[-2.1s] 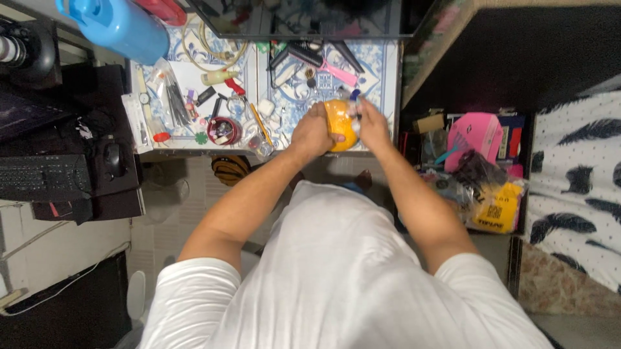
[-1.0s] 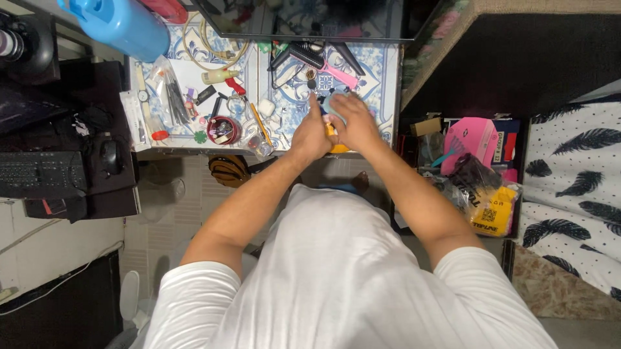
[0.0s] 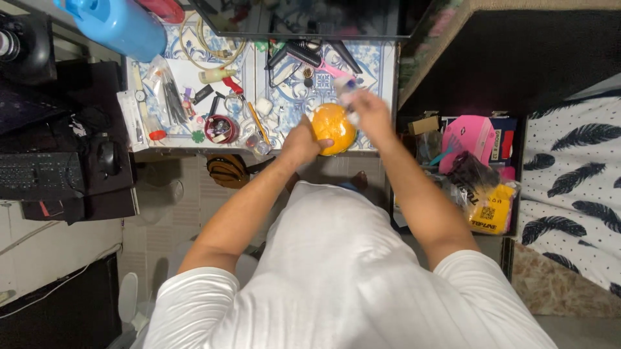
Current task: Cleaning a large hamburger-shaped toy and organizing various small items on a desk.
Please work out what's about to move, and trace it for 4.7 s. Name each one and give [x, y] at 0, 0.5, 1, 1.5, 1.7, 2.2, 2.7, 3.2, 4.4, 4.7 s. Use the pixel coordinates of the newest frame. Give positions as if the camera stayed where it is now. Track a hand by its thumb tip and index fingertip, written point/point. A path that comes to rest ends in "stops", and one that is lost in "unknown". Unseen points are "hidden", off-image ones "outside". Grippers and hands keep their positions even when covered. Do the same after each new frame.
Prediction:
hamburger-shaped toy: [334, 129] [324, 136] [332, 130] [330, 128] [327, 128] [327, 129] [332, 126] [316, 114] [309, 104] [301, 115]
light blue patchwork cleaning cloth: [346, 97] [318, 112] [326, 101] [350, 121] [369, 122] [355, 152] [347, 125] [339, 104] [339, 101] [346, 132]
left hand: [333, 143]/[300, 116] [330, 143]/[304, 117] [331, 144]/[307, 118] [329, 142]/[306, 118] [324, 142]/[296, 107] [323, 141]/[297, 109] [333, 156]/[330, 101] [326, 114]/[309, 94] [319, 96]/[285, 75] [285, 93]/[298, 100]
right hand: [353, 97]/[346, 94] [325, 117]/[321, 105] [340, 100]/[334, 102] [353, 118]/[347, 112] [377, 118]/[372, 112] [362, 145]/[356, 140] [347, 136]/[348, 122] [345, 115]/[341, 99] [335, 113]/[337, 97] [348, 121]/[347, 114]

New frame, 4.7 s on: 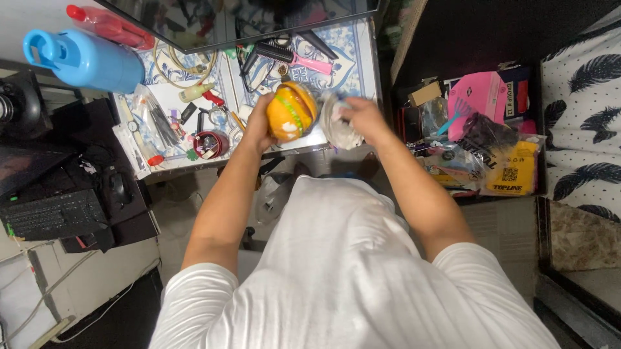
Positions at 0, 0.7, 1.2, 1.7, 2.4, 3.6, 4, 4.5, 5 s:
hamburger-shaped toy: [291, 111] [269, 139] [278, 120] [286, 119] [295, 113] [258, 124] [277, 113] [266, 111] [271, 113]
light blue patchwork cleaning cloth: [340, 121] [288, 125] [306, 95] [331, 89] [336, 107] [264, 111] [307, 93] [316, 113] [292, 132]
left hand: [271, 93]/[286, 97] [239, 141]/[268, 113] [246, 135]/[265, 110] [278, 146]/[255, 109] [307, 145]/[292, 125] [241, 124]/[264, 106] [241, 120]/[273, 103] [233, 127]/[252, 101] [240, 129]/[256, 103]
right hand: [340, 110]/[338, 102] [288, 146]/[284, 122] [318, 91]/[314, 76] [342, 84]/[321, 82] [338, 90]/[309, 84] [261, 144]/[256, 117] [316, 103]/[315, 88] [322, 110]/[323, 97] [302, 139]/[287, 125]

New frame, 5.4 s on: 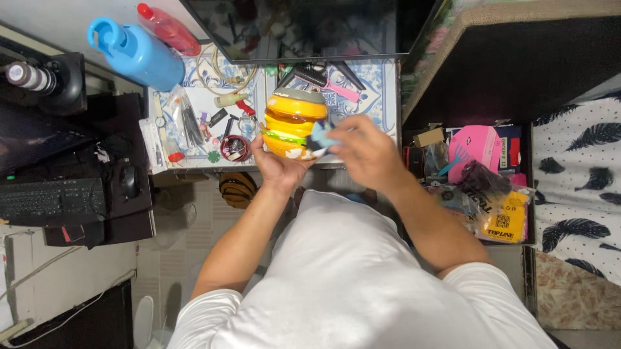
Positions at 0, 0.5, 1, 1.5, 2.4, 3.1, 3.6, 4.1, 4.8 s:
hamburger-shaped toy: [294, 124] [299, 126] [302, 130] [299, 125] [287, 119] [291, 118] [302, 124] [304, 139] [311, 131]
light blue patchwork cleaning cloth: [322, 137] [334, 128] [344, 127] [330, 120] [332, 126] [312, 118] [323, 134] [349, 132] [322, 128]
left hand: [259, 133]/[293, 111] [264, 135]/[289, 113] [265, 133]/[300, 115] [274, 134]/[290, 119] [247, 129]/[285, 111] [265, 121]/[287, 111] [282, 118]/[301, 116] [320, 134]/[282, 118] [314, 130]/[291, 109]
right hand: [334, 148]/[330, 133] [336, 142]/[338, 128] [350, 125]/[347, 114] [329, 138]/[325, 124] [351, 141]/[328, 124] [316, 140]/[305, 118] [332, 149]/[311, 137] [355, 141]/[355, 127] [326, 143]/[321, 129]

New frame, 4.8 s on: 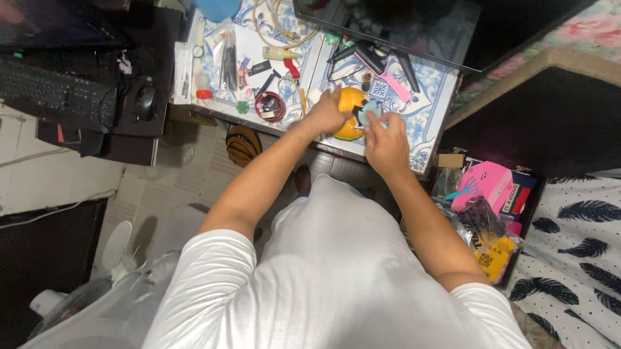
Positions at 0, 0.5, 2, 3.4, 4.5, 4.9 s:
hamburger-shaped toy: [349, 112] [355, 112] [349, 112] [352, 117] [309, 195] [276, 235]
light blue patchwork cleaning cloth: [369, 113] [365, 119] [365, 104] [375, 117] [391, 140] [357, 139]
left hand: [354, 112]/[337, 83] [351, 130]/[344, 87] [347, 131]/[341, 87] [347, 132]/[341, 90] [319, 213]/[282, 176] [292, 250]/[249, 220]
right hand: [367, 129]/[367, 113] [363, 138]/[354, 120] [361, 122]/[359, 106] [378, 117]/[373, 106] [370, 153]/[374, 139] [359, 143]/[356, 129]

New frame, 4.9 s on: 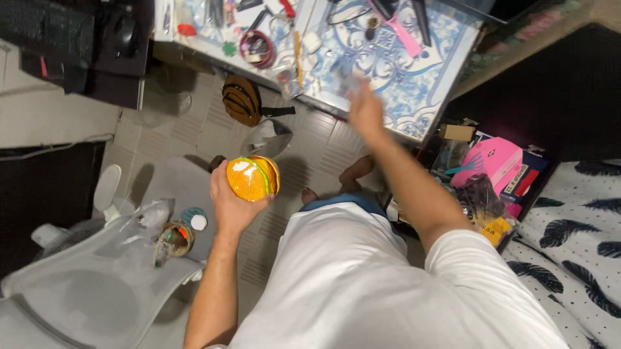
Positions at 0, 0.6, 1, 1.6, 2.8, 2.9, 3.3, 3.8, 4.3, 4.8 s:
hamburger-shaped toy: [252, 178] [247, 197] [267, 181] [359, 134] [343, 56] stops
light blue patchwork cleaning cloth: [347, 80] [313, 139] [395, 82] [404, 95] [400, 86] stops
pink hairbrush with black bristles: [395, 24] [395, 24] [395, 24] [395, 24] [395, 24] [393, 15] [436, 33] [367, 99] [274, 147] [193, 102]
left hand: [270, 197]/[225, 161] [255, 220]/[210, 185] [275, 207]/[234, 164] [364, 163]/[355, 102] [325, 107]/[318, 51] [300, 117]/[289, 74] [307, 123]/[297, 93] [367, 123]/[369, 123] [256, 167]/[262, 176] [209, 241]/[200, 228]
right hand: [353, 92]/[352, 77] [319, 128]/[320, 118] [383, 101]/[389, 82] [401, 117]/[394, 98] [405, 46]/[412, 26] [404, 46]/[408, 25] [436, 75]/[439, 62] [399, 123]/[392, 109] [311, 167]/[302, 147] [229, 128]/[222, 104]

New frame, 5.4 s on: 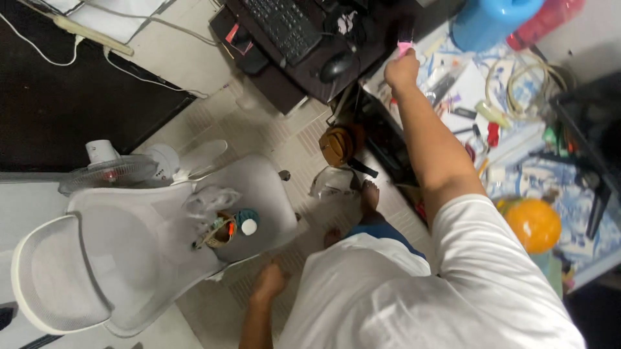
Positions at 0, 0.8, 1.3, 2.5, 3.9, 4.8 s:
pink hairbrush with black bristles: [405, 41] [376, 10] hidden [388, 21] stops
small white and dark container: hidden hidden hidden hidden [568, 291] outside
left hand: [290, 272]/[277, 253] [292, 254]/[279, 242] [281, 250]/[286, 236] [452, 283]/[453, 272] [575, 299]/[590, 278] outside
right hand: [398, 63]/[403, 51] [360, 49]/[365, 26] [384, 230]/[381, 191] [551, 341]/[553, 327] [570, 306]/[570, 299] [572, 327]/[620, 304]

